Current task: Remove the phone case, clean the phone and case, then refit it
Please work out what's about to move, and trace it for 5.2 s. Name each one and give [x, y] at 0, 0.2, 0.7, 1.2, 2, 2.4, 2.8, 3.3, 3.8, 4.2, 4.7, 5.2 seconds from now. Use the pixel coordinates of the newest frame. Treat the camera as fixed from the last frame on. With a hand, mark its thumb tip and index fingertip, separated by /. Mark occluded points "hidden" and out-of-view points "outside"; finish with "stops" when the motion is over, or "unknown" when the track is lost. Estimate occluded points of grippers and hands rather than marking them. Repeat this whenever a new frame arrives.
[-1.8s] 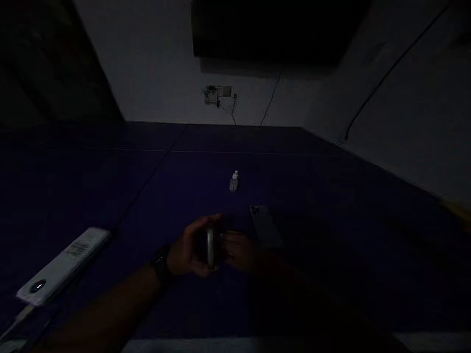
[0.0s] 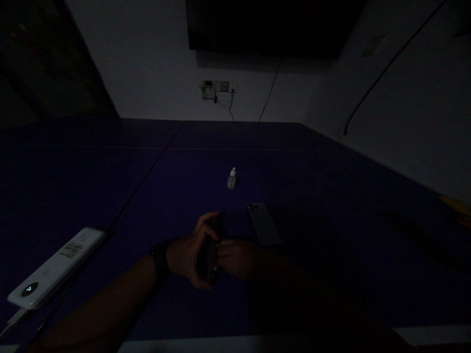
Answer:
translucent phone case: [214, 251] [213, 252] [212, 254] [213, 251] [213, 251] [211, 251] [212, 250] [213, 250] [212, 250] [214, 247] [206, 227] [206, 224]
white cleaning wipe: [218, 245] [219, 239] [220, 230] [222, 219] [221, 224] [216, 242] [215, 248] [214, 257] [214, 258] [216, 247] [219, 235] [229, 242]
left hand: [206, 303]/[218, 241] [206, 304]/[218, 240] [207, 302]/[217, 239] [207, 302]/[217, 238] [206, 300]/[217, 238] [205, 303]/[216, 237] [206, 302]/[216, 238] [206, 301]/[215, 238] [206, 300]/[215, 237] [215, 289]/[219, 243] [213, 238]/[201, 199] [212, 256]/[207, 204]
right hand: [216, 266]/[216, 270] [216, 256]/[214, 261] [215, 247]/[211, 249] [218, 232]/[214, 236] [218, 238]/[215, 242] [214, 263]/[215, 265] [212, 269]/[216, 271] [213, 280]/[215, 283] [214, 279]/[213, 281] [215, 278]/[216, 270] [216, 252]/[220, 257] [224, 245]/[216, 243]

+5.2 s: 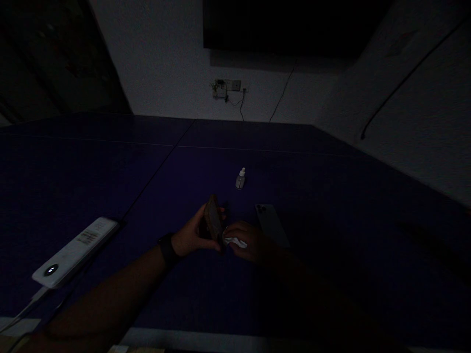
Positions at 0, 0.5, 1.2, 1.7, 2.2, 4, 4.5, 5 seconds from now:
translucent phone case: [214, 222] [217, 228] [218, 228] [218, 229] [220, 229] stops
white cleaning wipe: [235, 241] [232, 234] [229, 226] hidden hidden hidden hidden hidden
left hand: [219, 253]/[216, 202] [220, 265]/[220, 208] [220, 265]/[221, 208] [220, 266]/[221, 207] [220, 267]/[222, 208] stops
right hand: [231, 244]/[223, 242] [225, 242]/[225, 247] [224, 241]/[226, 246] [225, 239]/[226, 245] [224, 242]/[223, 246] [221, 257]/[218, 261] [223, 250]/[223, 255] [222, 253]/[217, 254]

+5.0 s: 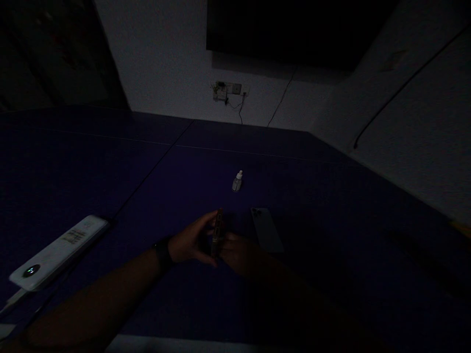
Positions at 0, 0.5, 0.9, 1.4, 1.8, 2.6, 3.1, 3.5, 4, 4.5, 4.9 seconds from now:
left hand: [215, 275]/[220, 212] [216, 273]/[219, 212] [216, 274]/[220, 212] [216, 274]/[221, 211] [216, 274]/[221, 211] [217, 274]/[221, 211] [217, 272]/[221, 211] [217, 272]/[221, 211] [217, 246]/[211, 200] [222, 242]/[217, 207] [221, 240]/[217, 207]
right hand: [216, 256]/[211, 257] [217, 250]/[215, 252] [216, 255]/[211, 257] [216, 251]/[213, 252] [215, 254]/[211, 255] [218, 249]/[214, 249] [217, 258]/[210, 259] [216, 257]/[210, 258] [229, 246]/[222, 248] unknown

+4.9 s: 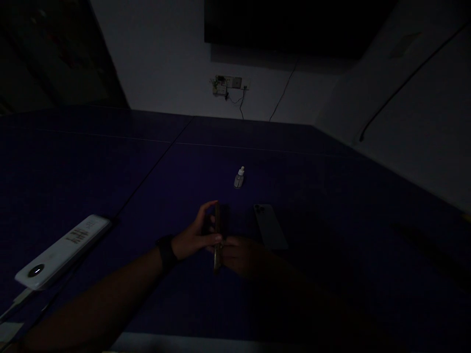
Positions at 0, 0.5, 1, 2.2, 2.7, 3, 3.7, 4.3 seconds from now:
white cleaning wipe: [226, 229] [225, 227] [227, 224] [232, 237] [233, 246] hidden hidden hidden
left hand: [223, 237]/[218, 204] [222, 236]/[219, 205] [222, 237]/[221, 207] [194, 240]/[225, 213] [215, 269]/[223, 219] [216, 266]/[223, 220] [218, 267]/[225, 221] [218, 258]/[223, 220]
right hand: [218, 258]/[215, 261] [219, 244]/[218, 248] [221, 238]/[219, 243] [227, 242]/[224, 242] [224, 250]/[219, 252] [220, 254]/[216, 258] [219, 247]/[215, 249] [223, 252]/[220, 257]

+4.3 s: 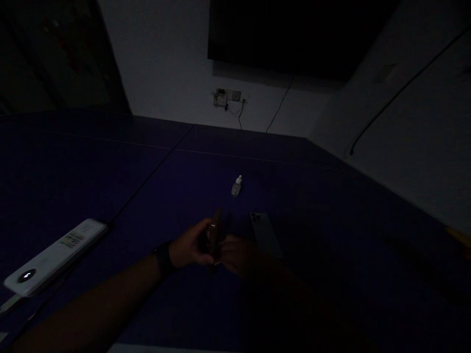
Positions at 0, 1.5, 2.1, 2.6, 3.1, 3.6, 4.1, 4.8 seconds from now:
translucent phone case: [214, 240] [214, 242] [216, 253] [216, 251] [213, 251] [211, 250] [212, 242] [213, 241]
white cleaning wipe: hidden [222, 237] [233, 217] [228, 230] [227, 235] [229, 253] [226, 232] hidden
left hand: [215, 266]/[221, 228] [218, 247]/[222, 236] [216, 244]/[225, 244] [220, 241]/[221, 251] unknown
right hand: [219, 260]/[216, 265] [216, 250]/[218, 255] [228, 234]/[222, 236] [223, 246]/[224, 253] [226, 246]/[222, 249] [221, 257]/[218, 256] [222, 252]/[219, 255] [216, 256]/[217, 261]

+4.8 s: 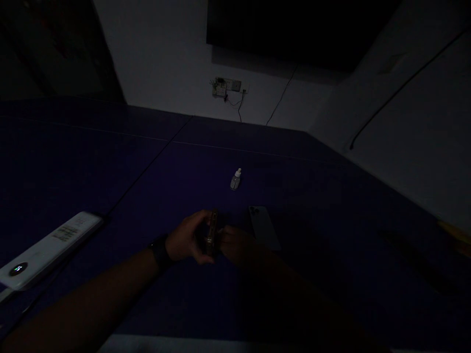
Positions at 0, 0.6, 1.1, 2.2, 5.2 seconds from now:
white cleaning wipe: hidden hidden [224, 235] [241, 233] hidden
left hand: [217, 269]/[216, 223] [216, 269]/[216, 223] [214, 259]/[213, 214] [199, 256]/[205, 222] [198, 255]/[202, 224]
right hand: [214, 249]/[215, 254] [212, 258]/[212, 264] [220, 260]/[220, 258] [245, 242]/[239, 244] unknown

